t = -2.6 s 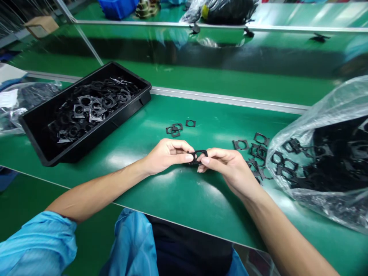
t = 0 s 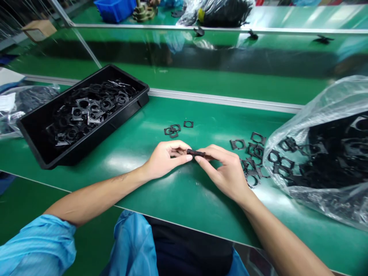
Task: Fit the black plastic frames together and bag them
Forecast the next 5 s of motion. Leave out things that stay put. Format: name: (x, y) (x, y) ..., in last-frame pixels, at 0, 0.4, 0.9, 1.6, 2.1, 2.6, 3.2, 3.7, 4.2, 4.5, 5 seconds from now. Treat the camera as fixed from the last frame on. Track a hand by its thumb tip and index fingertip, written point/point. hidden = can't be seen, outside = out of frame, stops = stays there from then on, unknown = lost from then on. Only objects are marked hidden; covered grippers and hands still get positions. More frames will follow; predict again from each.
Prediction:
right hand: (196, 155)/(191, 155) (196, 155)/(193, 158) (198, 151)/(201, 163) (200, 152)/(204, 163) (200, 153)/(201, 158) (199, 153)/(200, 159) (200, 152)/(203, 160) (200, 153)/(205, 164) (198, 151)/(203, 164) (198, 150)/(203, 164) (197, 153)/(200, 167)

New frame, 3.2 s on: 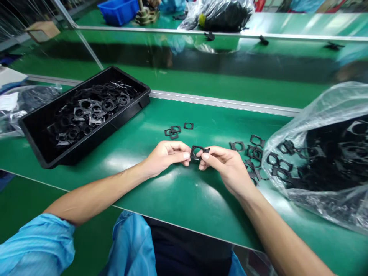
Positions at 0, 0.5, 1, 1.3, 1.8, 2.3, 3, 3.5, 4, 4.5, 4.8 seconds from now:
black plastic frame assembly: (198, 153) (198, 155) (198, 154) (198, 154) (196, 155) (197, 157) (196, 156) (197, 156) (197, 161) stops
right hand: (200, 154)/(203, 162) (199, 154)/(204, 166) (198, 153)/(203, 166) (198, 152)/(202, 166) (196, 155)/(199, 169) (198, 155)/(198, 164) (195, 155)/(199, 168) (196, 154)/(200, 169) (196, 161)/(198, 159) stops

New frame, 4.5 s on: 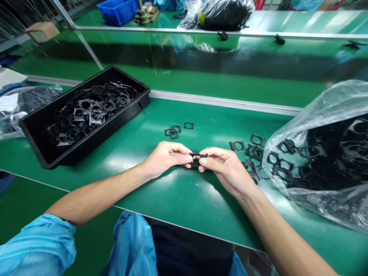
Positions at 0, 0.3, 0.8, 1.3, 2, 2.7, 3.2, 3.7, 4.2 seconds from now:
left hand: (196, 160)/(192, 157) (195, 158)/(192, 158) (195, 155)/(192, 153) (193, 150)/(190, 145) (190, 157)/(193, 158) (193, 159)/(191, 154) (192, 157)/(189, 157) (191, 148)/(185, 147) (194, 157)/(190, 152)
right hand: (198, 160)/(201, 157) (198, 160)/(200, 157) (199, 157)/(200, 157) (199, 159)/(189, 154) (194, 161)/(196, 166) (195, 163)/(191, 164) (198, 157)/(192, 156) (195, 158)/(193, 151) (204, 156)/(203, 138)

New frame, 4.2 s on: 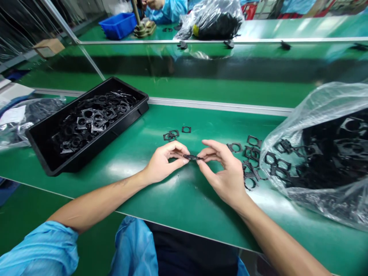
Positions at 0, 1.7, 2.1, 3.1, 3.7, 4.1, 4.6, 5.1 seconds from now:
small black square frame: (186, 130) (186, 130) (186, 130) (196, 157) (192, 158) (192, 157) (193, 158) (193, 155)
long black plastic frame: (234, 148) (229, 144) (223, 151) (202, 159) (194, 159) (194, 159) (195, 159) (195, 156)
right hand: (201, 158)/(198, 141) (226, 144)/(218, 135) (228, 147)/(215, 140) (199, 155)/(202, 153) (193, 162)/(196, 154) (192, 163)/(195, 155) (189, 163)/(195, 159) (191, 159)/(197, 158)

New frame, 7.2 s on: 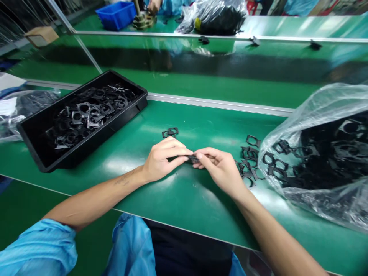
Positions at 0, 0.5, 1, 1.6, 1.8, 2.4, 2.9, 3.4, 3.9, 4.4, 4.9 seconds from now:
left hand: (188, 155)/(193, 155) (189, 155)/(190, 154) (187, 153)/(189, 154) (187, 153)/(188, 154) (186, 152)/(187, 152) (187, 153)/(188, 153) (189, 152)/(187, 154) (192, 153)/(189, 154) (193, 159)/(189, 158) (193, 158)/(190, 160) (193, 156)/(188, 161)
right hand: (194, 154)/(191, 157) (197, 155)/(192, 155) (196, 156)/(196, 159) (195, 157)/(198, 163) (194, 157)/(195, 159) (194, 157)/(195, 160) (192, 158)/(194, 161) (194, 159)/(194, 159) (194, 157)/(194, 159) (195, 156)/(194, 164) (193, 156)/(196, 164)

